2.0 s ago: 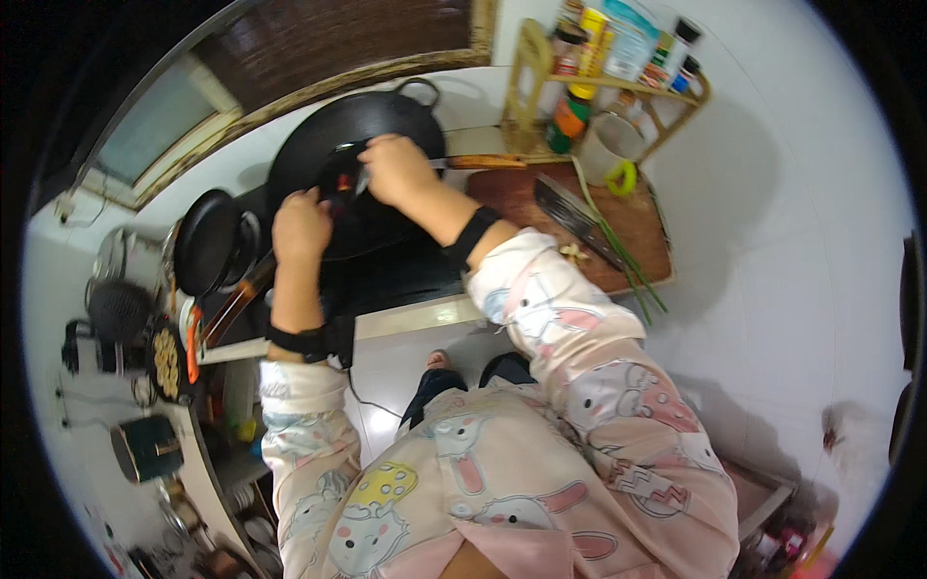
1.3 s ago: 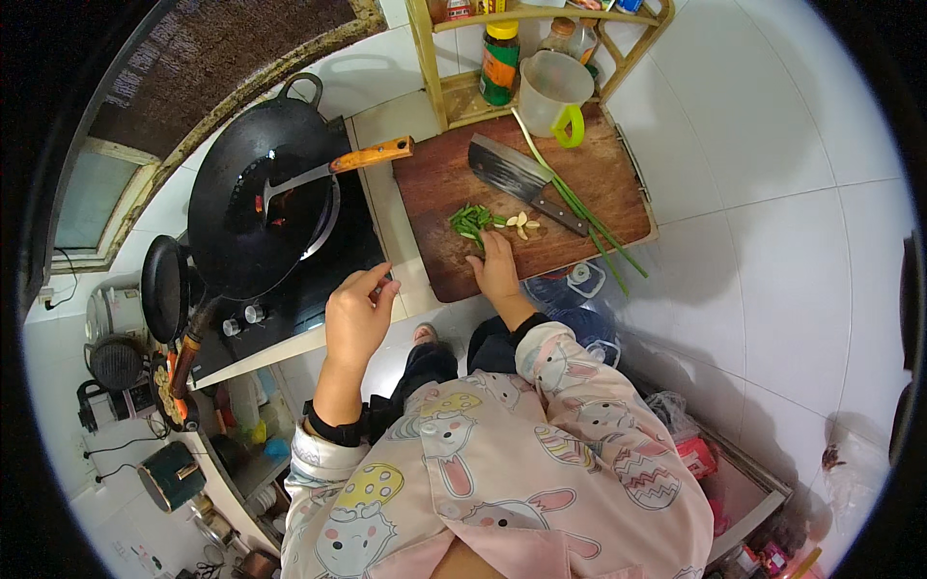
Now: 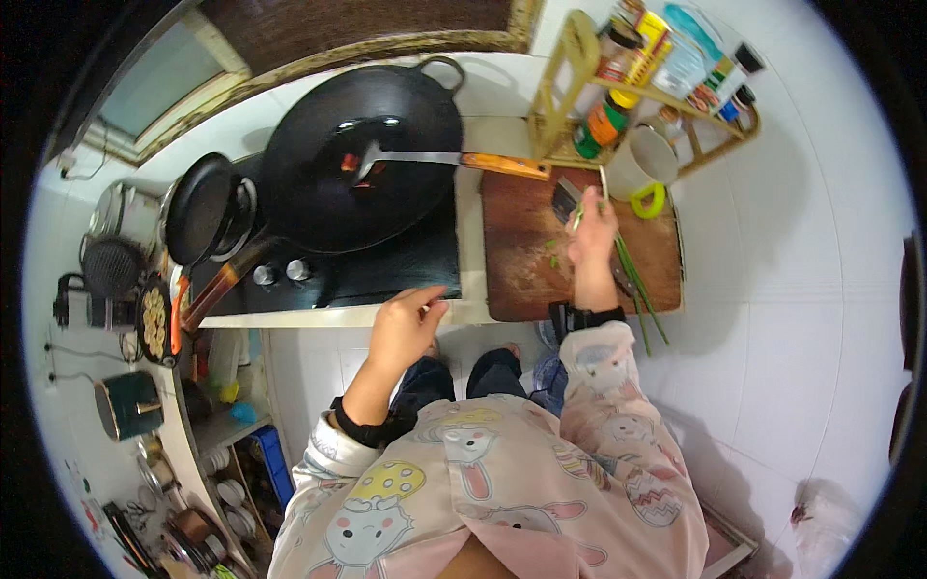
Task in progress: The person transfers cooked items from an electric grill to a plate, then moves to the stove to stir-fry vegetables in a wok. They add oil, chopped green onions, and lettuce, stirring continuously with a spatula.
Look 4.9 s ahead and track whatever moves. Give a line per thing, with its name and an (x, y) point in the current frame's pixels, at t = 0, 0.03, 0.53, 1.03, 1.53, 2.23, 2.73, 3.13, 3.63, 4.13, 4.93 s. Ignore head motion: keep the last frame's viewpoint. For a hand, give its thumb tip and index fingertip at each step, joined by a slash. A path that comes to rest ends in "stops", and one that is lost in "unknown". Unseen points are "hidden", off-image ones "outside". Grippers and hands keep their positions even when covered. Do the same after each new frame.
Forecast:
chopped green onions: (582, 213) (581, 205) (363, 188) stops
teal and white seasoning bag: (688, 52) (688, 52) (688, 52) (688, 52) (688, 52) (688, 52) (679, 52) (722, 24) (416, 169) (397, 156) (399, 160)
left hand: (443, 305)/(441, 289) (442, 305)/(440, 288) (405, 302)/(401, 283) (443, 294)/(440, 276) (450, 311)/(447, 294) (349, 321)/(345, 306) (382, 320)/(376, 307) (387, 326)/(379, 312) (362, 333)/(357, 317) (327, 343)/(324, 329) (319, 334)/(316, 319)
right hand: (583, 194)/(575, 203) (582, 180)/(573, 187) (388, 113)/(380, 126) (553, 231)/(560, 219) (543, 257)/(545, 255) (507, 135)/(510, 125) (679, 69)/(692, 73) (736, 54)/(733, 59) (486, 131)/(512, 134) (449, 123)/(476, 129) (457, 127)/(490, 141)

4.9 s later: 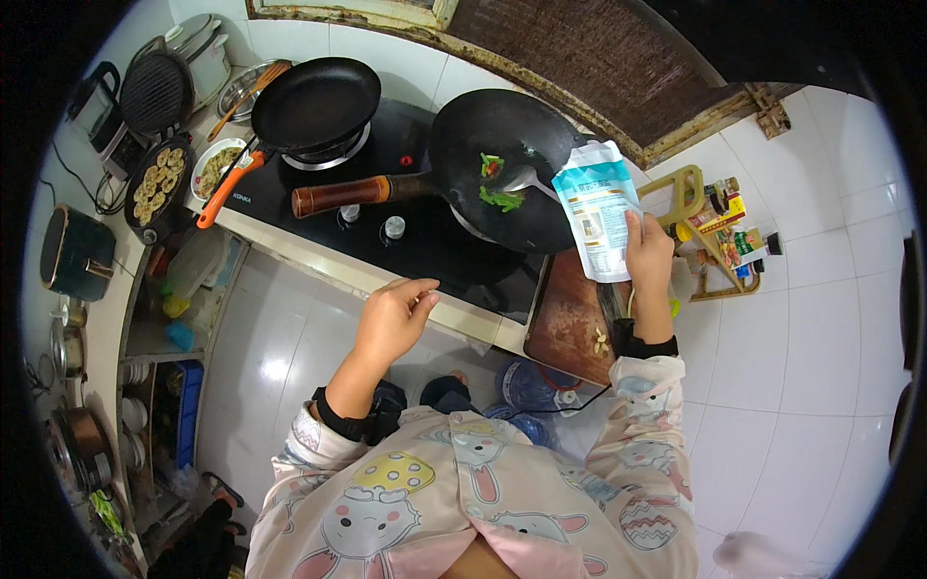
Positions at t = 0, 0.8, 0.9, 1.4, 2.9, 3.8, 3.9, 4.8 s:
metal spatula with wooden handle: (545, 188) (545, 188) (545, 188) (545, 188) (556, 207) (569, 251) (581, 267) (544, 215)
teal and white seasoning bag: (600, 210) (731, 238) (765, 262) (744, 224) stops
left hand: (433, 299)/(433, 284) (444, 303)/(445, 288) (451, 302)/(451, 288) (485, 319)/(486, 303) (327, 181)/(312, 162) (308, 182)/(297, 167) (305, 184)/(294, 169) (325, 199)/(292, 164)
right hand: (634, 212)/(637, 230) (730, 261)/(721, 245) (759, 283)/(752, 270) (737, 233)/(734, 233) (573, 241)/(575, 222) (590, 296)/(595, 274) (602, 309)/(606, 289) (552, 243)/(557, 226)

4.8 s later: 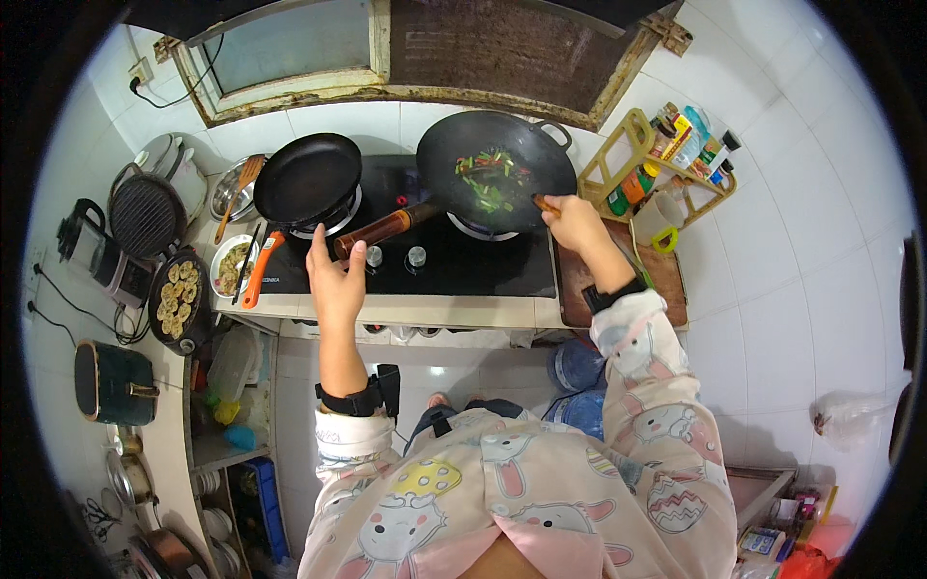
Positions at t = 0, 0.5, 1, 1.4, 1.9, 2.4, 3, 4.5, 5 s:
metal spatula with wooden handle: (533, 198) (556, 192) (569, 197) (577, 206) (574, 200) (548, 207) (567, 200) (568, 196) (550, 212)
left hand: (359, 243)/(318, 226) (355, 245)/(319, 231) (368, 250)/(330, 234) (365, 257)/(325, 242) (368, 262)/(328, 247) (365, 266)/(324, 251) (372, 277)/(327, 263) (425, 288)/(375, 271) (336, 348)/(286, 341)
right hand: (549, 215)/(546, 201) (577, 206)/(574, 195) (581, 218)/(577, 206) (597, 225)/(591, 210) (600, 221)/(593, 207) (568, 226)/(560, 210) (583, 223)/(577, 206) (589, 224)/(583, 205) (570, 235)/(572, 211)

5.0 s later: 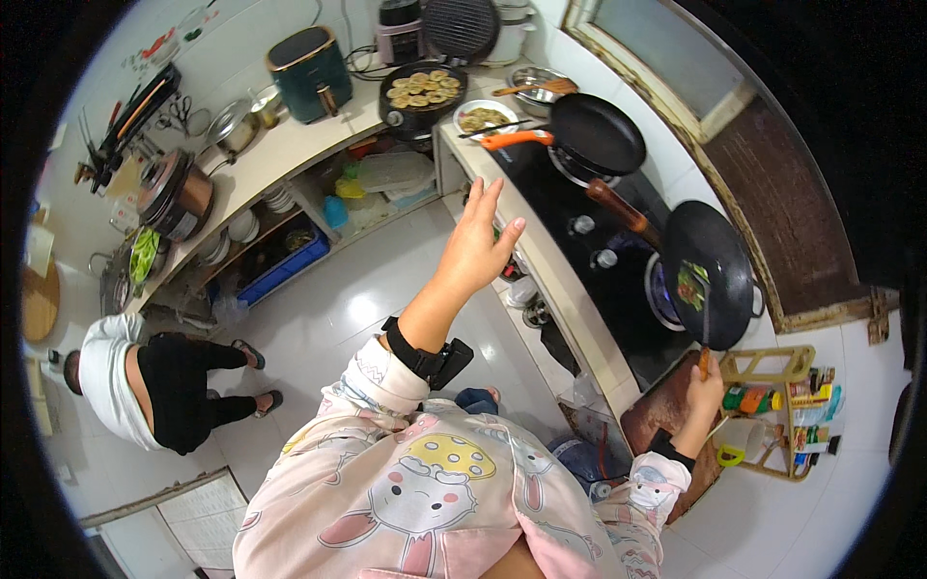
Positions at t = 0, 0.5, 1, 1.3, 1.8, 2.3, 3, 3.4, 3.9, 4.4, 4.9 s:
steel bowl for lettuce: (145, 258) (145, 258) (145, 258) (145, 258) (166, 256) (169, 264) (188, 305) (245, 344) (525, 467) (637, 453) (668, 431)
left hand: (521, 222)/(494, 180) (262, 186)/(254, 176) (171, 241)/(177, 240) (141, 271)/(146, 270) (141, 278)/(145, 279) (144, 276)/(153, 282) (165, 318)/(173, 324) (208, 311)/(224, 317) (504, 381)/(502, 392) (625, 390)/(614, 395) (655, 389)/(650, 368)
right hand: (697, 367)/(714, 356) (513, 284)/(525, 275) (226, 239)/(227, 234) (180, 253)/(181, 251) (181, 264)/(191, 267) (183, 268)/(189, 263) (204, 306)/(209, 296) (272, 375)/(288, 362) (516, 511)/(523, 504) (628, 492)/(629, 487) (652, 467)/(646, 470)

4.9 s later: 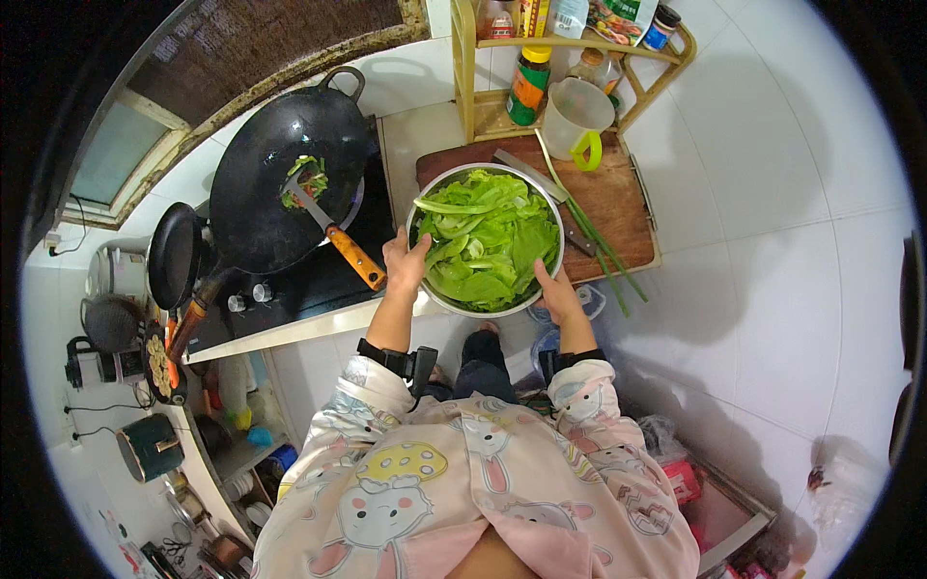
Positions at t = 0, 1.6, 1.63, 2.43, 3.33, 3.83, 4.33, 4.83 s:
bunch of lettuce leaves: hidden (456, 206) (456, 205) (463, 206) (491, 192) (542, 152) (546, 165) (537, 177)
left hand: (429, 237)/(410, 225) (444, 220)/(426, 237) (442, 215)/(425, 236) (455, 214)/(452, 210) (468, 209)/(450, 203) (455, 197)/(455, 179) (469, 168)/(489, 161) (473, 176)/(480, 171)
right hand: (533, 265)/(545, 258) (473, 238)/(480, 176) (473, 241)/(478, 178) (487, 239)/(477, 187) (495, 200)/(485, 179) (540, 168)/(535, 144) (520, 188)/(527, 149) (509, 194)/(523, 153)

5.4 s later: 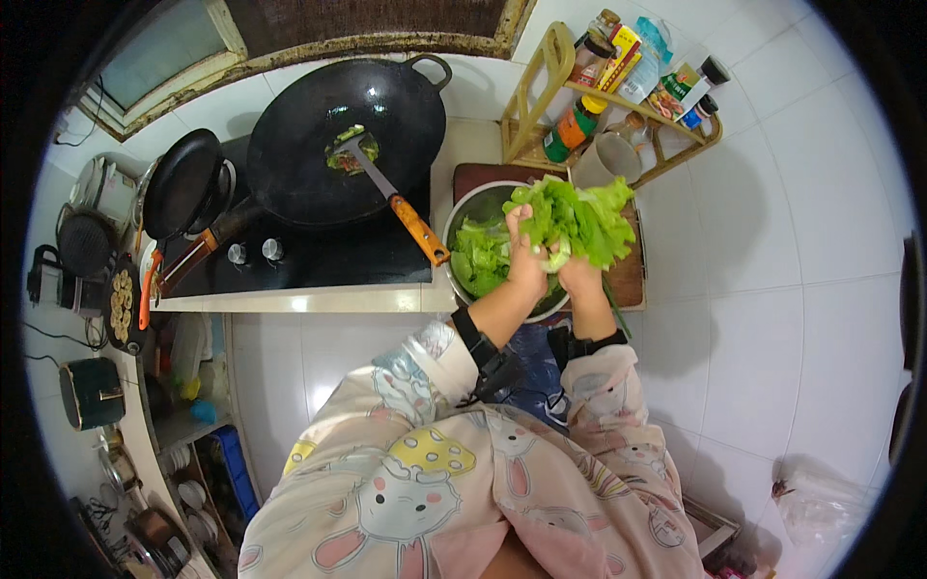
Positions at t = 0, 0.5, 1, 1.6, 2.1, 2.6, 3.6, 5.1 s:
bunch of lettuce leaves: (574, 220) (584, 206) (417, 61) (345, 129) stops
bunch of lettuce leaves: hidden hidden hidden hidden (502, 250) (504, 246) (531, 216) (360, 57)
left hand: (524, 209)/(527, 208) (528, 202)/(532, 200) (351, 91)/(374, 99) (541, 206)/(525, 174) (504, 302)/(469, 233) (509, 278)/(478, 233) (540, 258)/(516, 214) (386, 89)/(334, 43)
right hand: (549, 233)/(559, 204) (556, 228)/(568, 198) (382, 80)/(389, 61) (537, 151)/(537, 140) (521, 295)/(499, 234) (520, 268)/(512, 238) (537, 246)/(537, 218) (362, 80)/(363, 34)

